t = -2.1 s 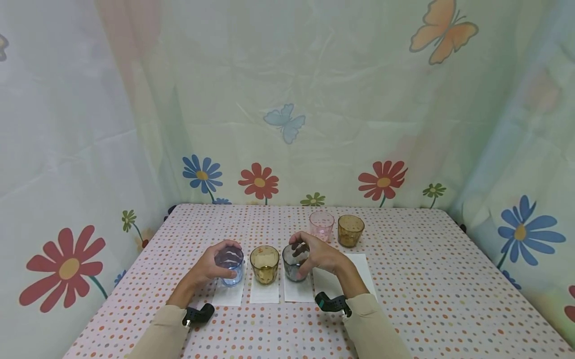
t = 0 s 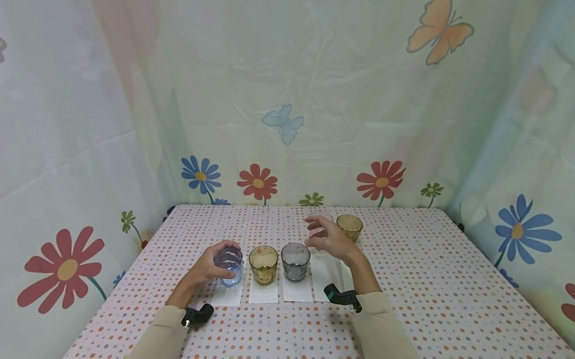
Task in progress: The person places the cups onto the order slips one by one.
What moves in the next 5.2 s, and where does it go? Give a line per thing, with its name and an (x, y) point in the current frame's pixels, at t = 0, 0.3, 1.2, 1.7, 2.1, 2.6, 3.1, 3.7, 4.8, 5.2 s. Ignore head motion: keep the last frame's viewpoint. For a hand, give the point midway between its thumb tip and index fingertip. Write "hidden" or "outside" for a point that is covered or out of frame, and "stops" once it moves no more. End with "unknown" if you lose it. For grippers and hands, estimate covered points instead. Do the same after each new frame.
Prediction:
right hand: (318, 230) (322, 227) (334, 219) (334, 218) (334, 218) (334, 218) (334, 218) (334, 216) (331, 218) (330, 218)

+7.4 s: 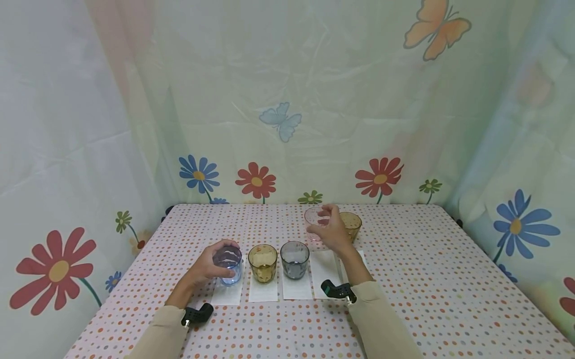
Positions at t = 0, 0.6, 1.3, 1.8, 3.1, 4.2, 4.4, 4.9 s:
pink glass cup: (316, 223) (318, 223) (321, 229) (322, 233) (323, 244) (325, 255) stops
right hand: (327, 216) (328, 216) (329, 222) (330, 226) (334, 241) (335, 252) (336, 254) (336, 258)

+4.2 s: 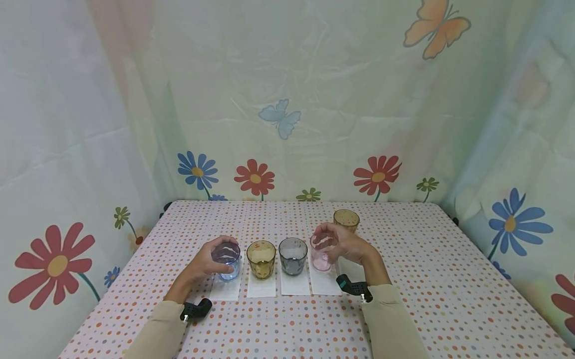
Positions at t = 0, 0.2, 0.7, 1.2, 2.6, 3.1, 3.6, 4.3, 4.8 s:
right hand: (333, 249) (333, 251) (334, 254) (332, 251) (343, 218) (358, 211) (364, 208) stops

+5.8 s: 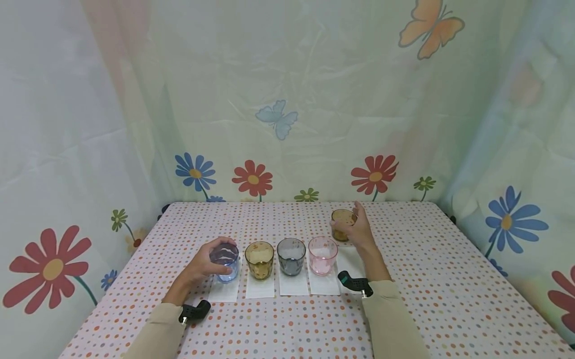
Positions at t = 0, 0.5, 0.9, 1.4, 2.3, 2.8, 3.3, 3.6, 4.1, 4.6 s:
amber glass cup: (342, 225) (342, 225) (343, 225) (342, 225) (346, 224) (347, 226) (347, 228) (347, 231) (348, 238) (349, 245)
right hand: (358, 211) (356, 213) (355, 214) (354, 214) (358, 215) (357, 216) (356, 219) (356, 222) (357, 232) (358, 241)

